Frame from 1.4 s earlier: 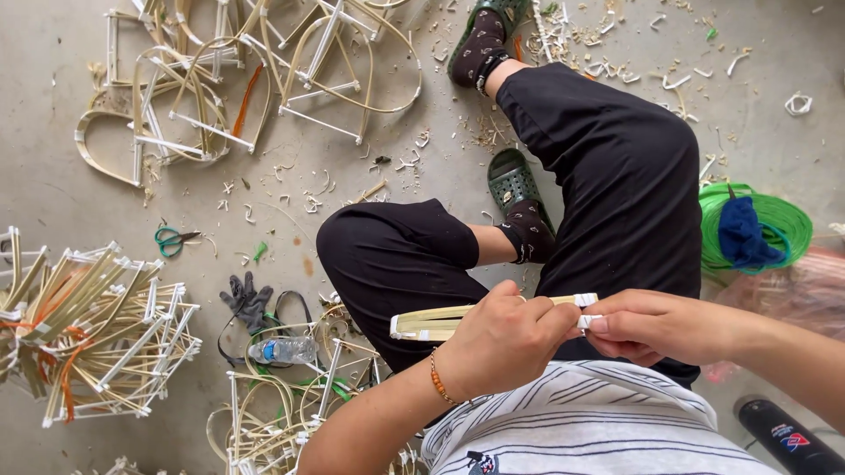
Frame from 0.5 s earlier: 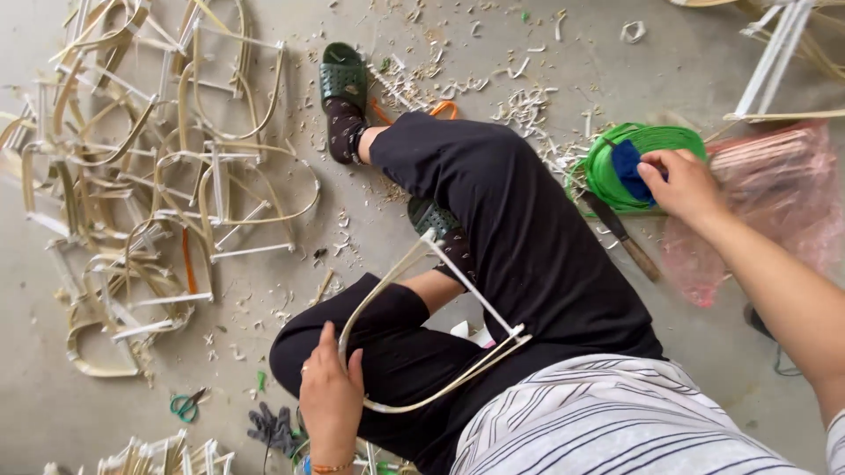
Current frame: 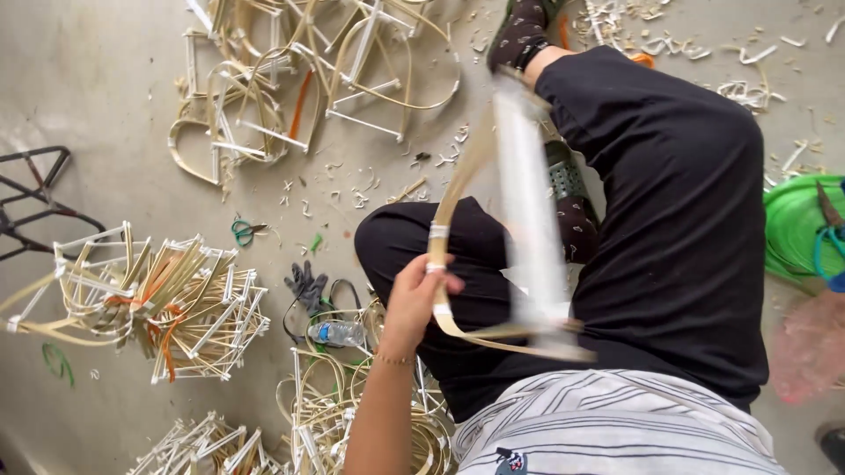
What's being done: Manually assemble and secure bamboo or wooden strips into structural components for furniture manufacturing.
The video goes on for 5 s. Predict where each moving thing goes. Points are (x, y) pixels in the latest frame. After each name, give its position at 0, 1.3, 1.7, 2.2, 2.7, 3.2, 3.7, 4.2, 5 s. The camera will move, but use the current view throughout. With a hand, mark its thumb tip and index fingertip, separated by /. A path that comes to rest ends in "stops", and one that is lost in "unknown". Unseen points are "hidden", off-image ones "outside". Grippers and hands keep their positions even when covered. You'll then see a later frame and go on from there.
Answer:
U-shaped bamboo frame with white crossbars: (495, 231) (582, 203) (608, 133) (573, 160) (698, 236) (688, 216) (618, 168) (629, 194) (385, 74)
dark blue cloth: hidden (543, 271) (573, 234) (595, 246) (548, 272) (544, 265) (549, 217) (563, 193) outside
left hand: (441, 269)/(451, 258) (510, 292)/(519, 275) (486, 283)/(504, 248) (531, 271)/(545, 238) (536, 275)/(548, 246) (545, 279)/(551, 246) (547, 283)/(560, 257) (539, 294)/(550, 260) (429, 160)/(436, 153)

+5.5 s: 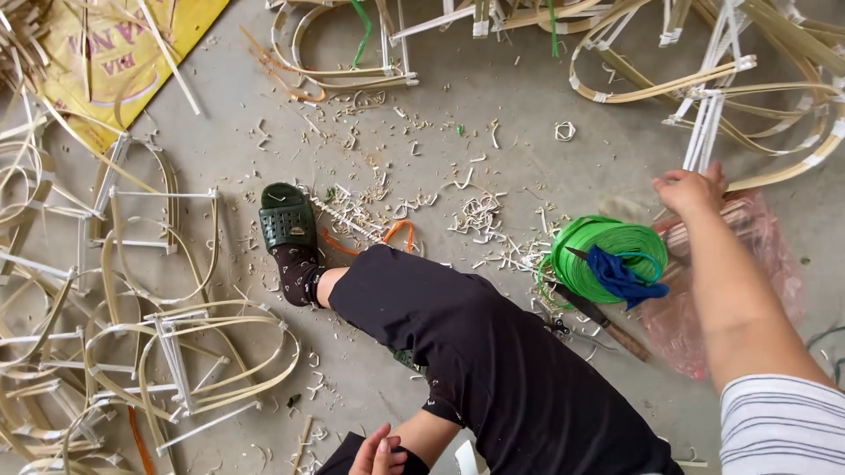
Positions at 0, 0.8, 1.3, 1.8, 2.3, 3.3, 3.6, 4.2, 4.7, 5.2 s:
U-shaped bamboo frame with white crossbars: (755, 132) outside outside outside (434, 457) (413, 447) (417, 445) (410, 447) (318, 464) (390, 426)
dark blue cloth: (621, 274) (621, 274) (621, 274) (621, 274) (561, 318) (433, 411) (436, 418) (422, 397) (412, 385) (405, 404)
left hand: (383, 441)/(385, 428) (346, 441)/(341, 405) (348, 470)/(346, 428) outside outside/(470, 437) outside/(445, 436) outside/(442, 436) outside/(445, 440) outside/(430, 421) (433, 460)/(413, 407)
right hand: (656, 183)/(669, 177) (505, 427)/(449, 398) outside/(457, 462) (491, 378)/(477, 357) (530, 266)/(532, 247) (435, 396)/(434, 356) (432, 390)/(421, 343) (423, 332)/(431, 311) (415, 401)/(414, 378) (419, 406)/(427, 385)

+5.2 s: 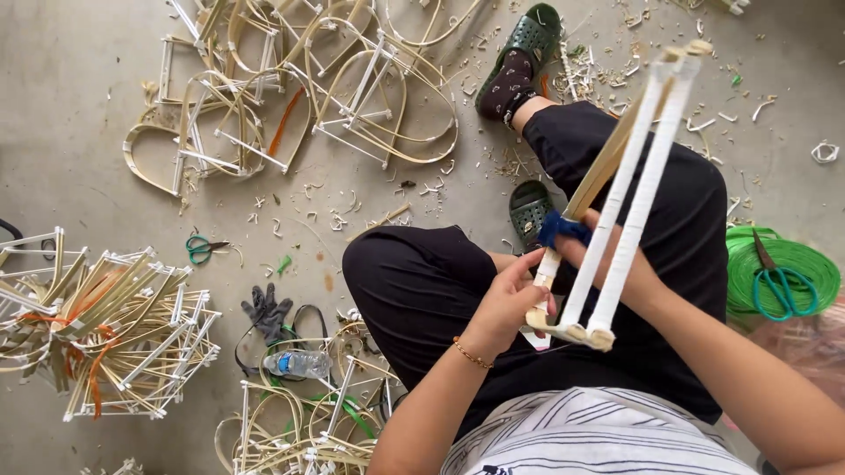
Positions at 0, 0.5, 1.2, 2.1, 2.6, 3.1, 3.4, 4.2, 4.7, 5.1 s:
U-shaped bamboo frame with white crossbars: (607, 205) (600, 304) (515, 160) (607, 233) (614, 241) (653, 272) (638, 279) (435, 254) (468, 280) (477, 303)
dark blue cloth: (564, 232) (561, 265) (541, 293) (575, 208) (692, 257) (808, 261) (815, 269) stops
red-handled pruning shears: hidden hidden hidden hidden hidden hidden hidden hidden (652, 304) (698, 353)
left hand: (545, 288)/(544, 251) (544, 289)/(555, 279) (484, 221)/(477, 217) (542, 308)/(557, 285) (526, 276)/(526, 260) (617, 212)/(601, 167) (612, 185)/(613, 182) (510, 203)/(521, 202) (531, 234)/(543, 236) (538, 249)/(552, 248)
right hand: (561, 248)/(576, 241) (556, 252)/(558, 231) (542, 262)/(532, 255) (571, 221)/(585, 186) (678, 260)/(683, 245) (763, 270)/(777, 253) (706, 342)/(679, 314) (673, 339)/(708, 336) (654, 323)/(664, 319) (709, 331)/(687, 331)

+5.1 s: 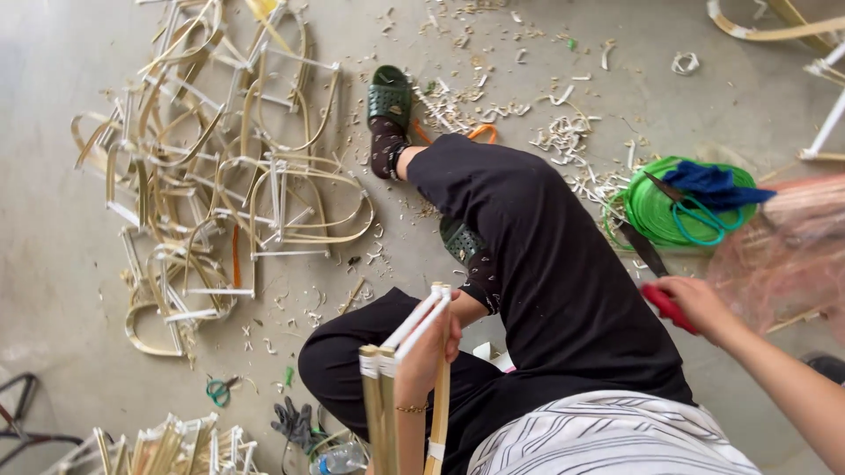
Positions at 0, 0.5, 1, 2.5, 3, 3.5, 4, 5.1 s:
U-shaped bamboo frame with white crossbars: (407, 383) (525, 418) (518, 418) (478, 378) (475, 403) (499, 419) (527, 412) (475, 313)
red-handled pruning shears: (664, 303) (613, 267) (592, 288) (565, 260) (494, 250) (582, 292) (584, 313) (677, 212)
left hand: (441, 305)/(456, 295) (486, 333)/(498, 307) (485, 338)/(497, 309) (427, 291)/(431, 267) (452, 335)/(448, 295) (473, 317)/(482, 294) (489, 316)/(500, 297) (394, 257)/(385, 228)
right hand: (662, 280)/(647, 285) (624, 340)/(614, 314) (607, 365)/(599, 345) (568, 312)/(550, 282) (499, 312)/(481, 278) (607, 355)/(567, 287) (622, 368)/(566, 291) (660, 276)/(653, 235)

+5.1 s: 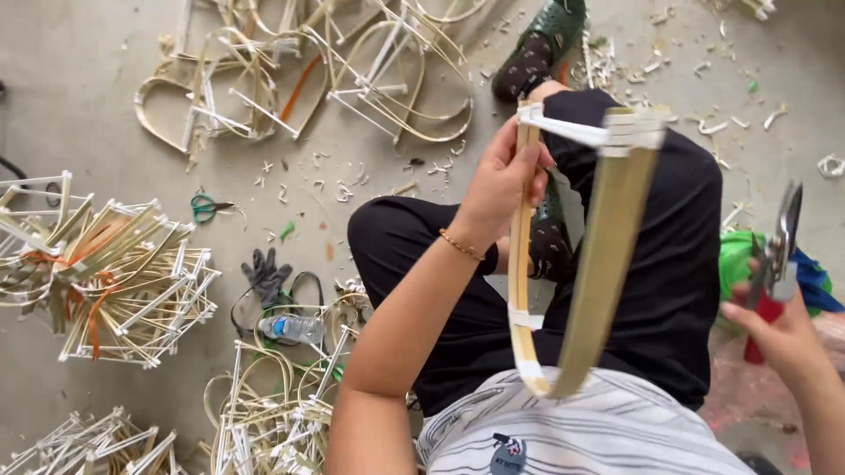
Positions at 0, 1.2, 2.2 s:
left hand: (540, 148)/(546, 117) (587, 196)/(593, 171) (638, 137)/(602, 153)
right hand: (717, 317)/(732, 280) (675, 300)/(668, 291) outside/(792, 103)

